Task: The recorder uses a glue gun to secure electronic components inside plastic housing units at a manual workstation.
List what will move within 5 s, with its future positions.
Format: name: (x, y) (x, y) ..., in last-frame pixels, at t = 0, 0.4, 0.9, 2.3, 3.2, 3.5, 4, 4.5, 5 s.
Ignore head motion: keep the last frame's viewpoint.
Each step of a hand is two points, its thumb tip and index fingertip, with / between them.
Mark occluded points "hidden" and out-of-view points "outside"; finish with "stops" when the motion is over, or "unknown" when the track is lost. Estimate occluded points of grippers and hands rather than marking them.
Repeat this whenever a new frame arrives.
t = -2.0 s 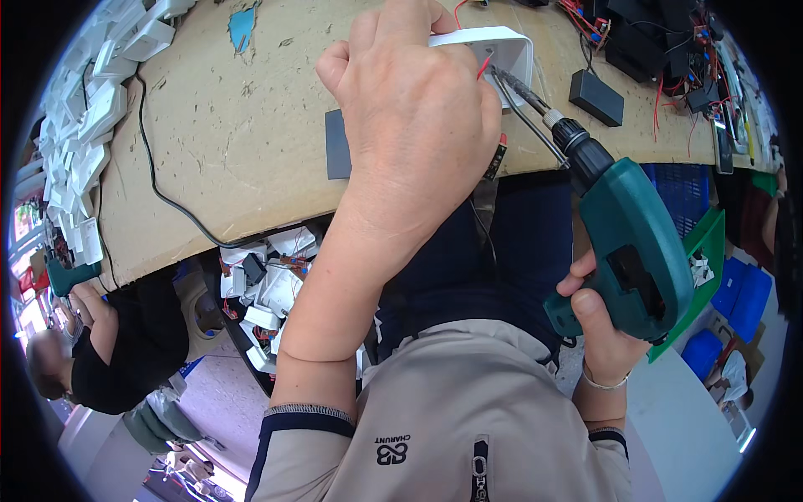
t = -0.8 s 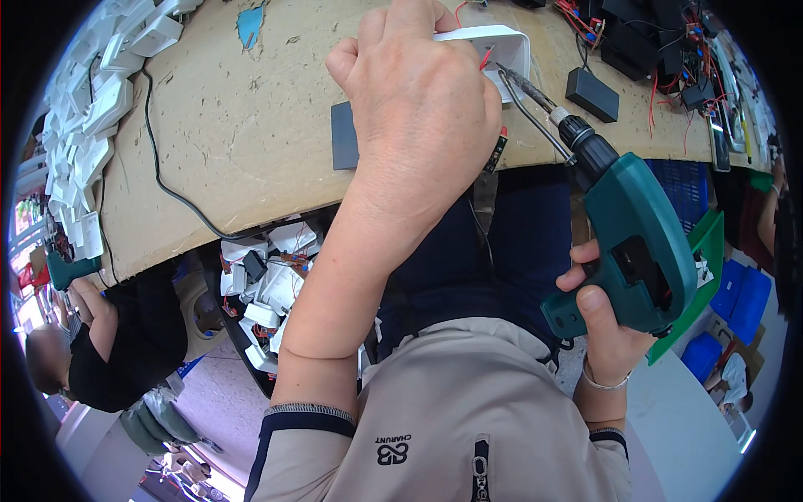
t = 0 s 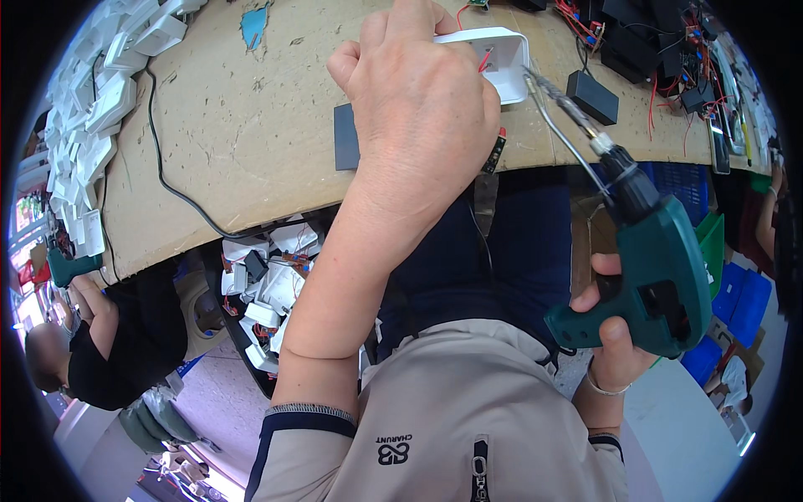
teal soldering gun: (655, 257) (694, 216) (627, 101) (671, 235) (635, 216) (635, 210) (635, 211) (633, 215) (635, 222)
left hand: (479, 78)/(468, 76) (498, 85)/(483, 74) (496, 109)/(491, 95) (467, 75)/(465, 74) (470, 75)/(466, 72) stops
right hand: (609, 317)/(635, 238) (689, 296)/(654, 176) (659, 157)/(570, 82) (642, 298)/(625, 221) (596, 271)/(604, 203) (594, 267)/(605, 200) (590, 269)/(601, 217) (588, 270)/(607, 202) (588, 276)/(612, 203)

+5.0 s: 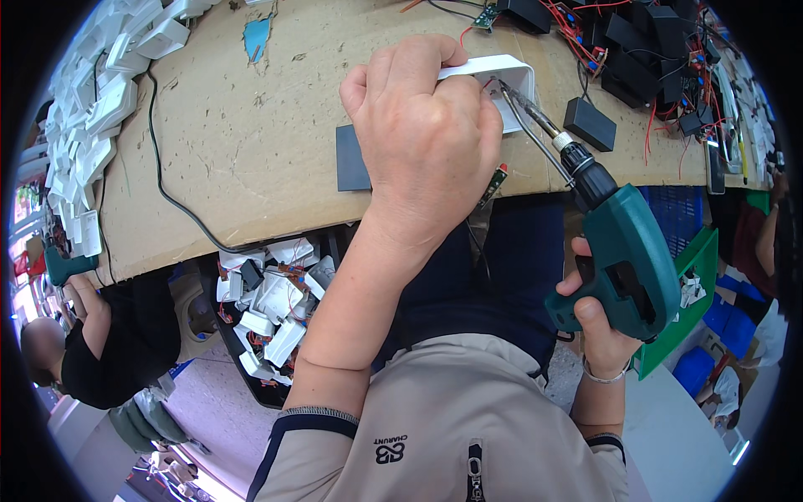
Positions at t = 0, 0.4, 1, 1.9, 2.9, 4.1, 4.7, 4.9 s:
teal soldering gun: (626, 248) (627, 242) (623, 254) (702, 264) (676, 255) (686, 274) (691, 276) (691, 269)
white plastic housing: (488, 88) (488, 87) (486, 88) (208, 262) hidden hidden hidden hidden
black module with circuit board and red wires: (353, 158) (353, 158) (352, 159) (306, 349) hidden hidden hidden hidden
left hand: (471, 98)/(470, 93) (472, 96)/(469, 90) (474, 102)/(468, 99) (198, 296)/(191, 221) (205, 231)/(202, 208) (473, 144)/(485, 130) outside unknown
right hand: (577, 301)/(604, 228) (575, 295)/(603, 223) (576, 306)/(599, 235) (688, 322)/(669, 247) (661, 310)/(648, 233) (665, 321)/(665, 251) (671, 316)/(673, 253) (672, 311)/(672, 247)

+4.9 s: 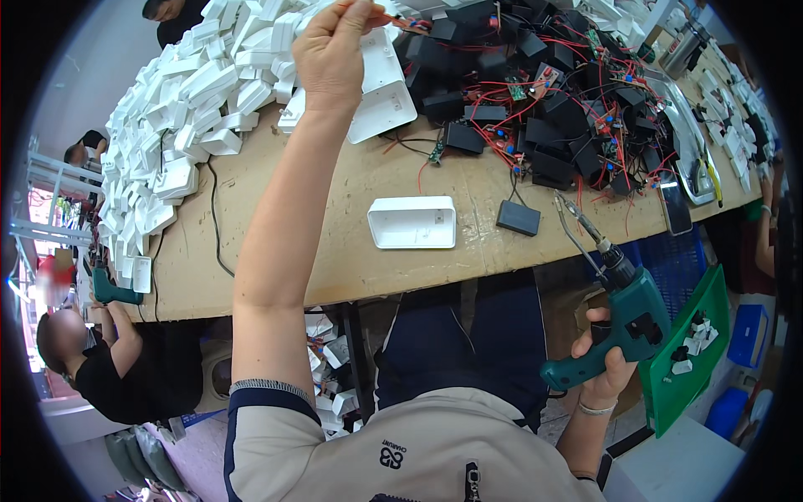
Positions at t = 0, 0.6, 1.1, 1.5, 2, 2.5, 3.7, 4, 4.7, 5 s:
teal soldering gun: (636, 310) (631, 303) (617, 299) (610, 303) (586, 298) (551, 270) (572, 276) (574, 340) (549, 327) (547, 321)
white plastic housing: (412, 222) (412, 222) (412, 222) (412, 222) (412, 222) (412, 222) (412, 222) (412, 222) (425, 211) (426, 211)
black module with circuit board and red wires: (449, 30) (233, 92) (234, 212) (245, 266) (246, 264) (249, 267) (318, 276) (320, 276) stops
black module with circuit board and red wires: hidden (275, 98) (280, 169) stops
left hand: (359, 5)/(369, 4) (168, 58)/(172, 55) (186, 155)/(190, 143) (313, 237)/(304, 224) (310, 232)/(304, 219) (313, 238)/(310, 233) (420, 256)/(421, 248) (422, 240)/(417, 234) (431, 221)/(424, 216) (429, 220)/(425, 216)
right hand: (618, 351)/(618, 297) (609, 343)/(611, 290) (599, 343)/(596, 286) (590, 348)/(584, 290) (573, 348)/(557, 286) (544, 325)/(522, 259) (539, 321)/(550, 254) (530, 379)/(557, 318) (504, 368)/(534, 316) (502, 363)/(534, 311)

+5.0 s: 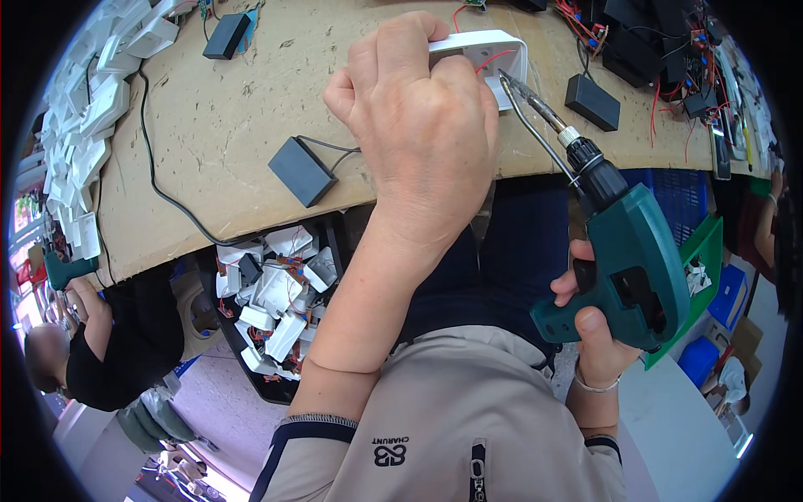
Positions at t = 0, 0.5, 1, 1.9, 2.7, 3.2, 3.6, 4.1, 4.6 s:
teal soldering gun: (634, 254) (631, 242) (634, 233) (636, 236) (633, 238) (627, 238) (628, 243) (646, 280) (679, 308)
right hand: (586, 310)/(603, 231) (583, 299)/(605, 225) (584, 291)/(610, 220) (581, 295)/(614, 233) (579, 296)/(610, 227) (570, 296)/(607, 230) (573, 300)/(610, 228) (595, 336)/(620, 258) (631, 358)/(653, 278)

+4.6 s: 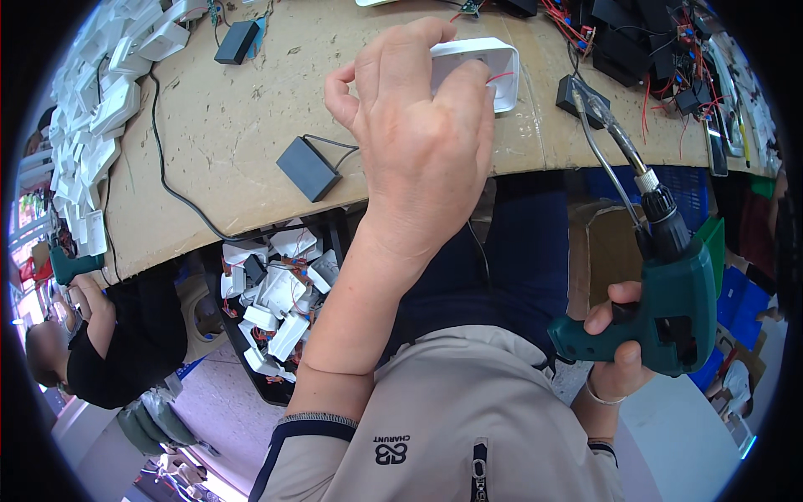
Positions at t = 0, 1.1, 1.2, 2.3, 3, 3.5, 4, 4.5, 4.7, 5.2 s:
teal soldering gun: (675, 299) (644, 284) (643, 281) (625, 225) (627, 221) (627, 222) (629, 222) (628, 231) (630, 252) (677, 271)
left hand: (480, 95)/(472, 76) (472, 83)/(466, 81) stops
right hand: (628, 349)/(649, 272) (598, 335)/(611, 257) (596, 333)/(609, 255) (578, 280)/(597, 212) (577, 279)/(601, 216) (578, 281)/(604, 211) (576, 283)/(601, 212) (577, 287)/(603, 214) (578, 309)/(603, 232) (633, 317)/(652, 241)

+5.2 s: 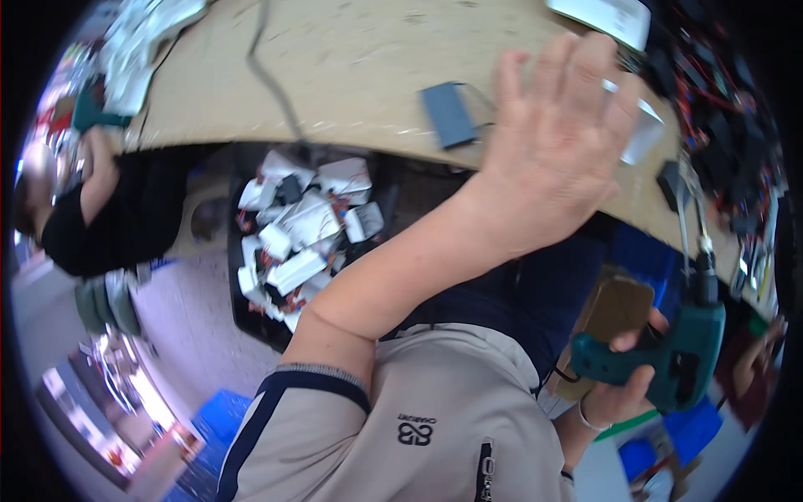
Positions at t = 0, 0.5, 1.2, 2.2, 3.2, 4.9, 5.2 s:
teal soldering gun: (688, 348) (701, 345) (694, 339) (694, 328) (693, 336) (678, 194) (680, 196)
white plastic housing: (621, 119) (400, 227) hidden hidden hidden hidden hidden
white plastic housing: hidden hidden hidden (532, 22) (593, 126) stops
white plastic housing with plug prongs: hidden hidden hidden outside (464, 4) stops
black module with circuit board and red wires: hidden hidden hidden hidden outside (420, 186) hidden
left hand: (602, 132)/(606, 103) (365, 277)/(389, 142) (344, 71)/(354, 52) (541, 69)/(530, 48) outside (584, 240)/(591, 229) (566, 235)/(579, 226)
right hand: (647, 371)/(674, 317) (672, 364)/(686, 309) (659, 363)/(687, 309) (661, 348)/(688, 301) (662, 351)/(687, 308) (680, 229)/(658, 159) (681, 230)/(659, 160)

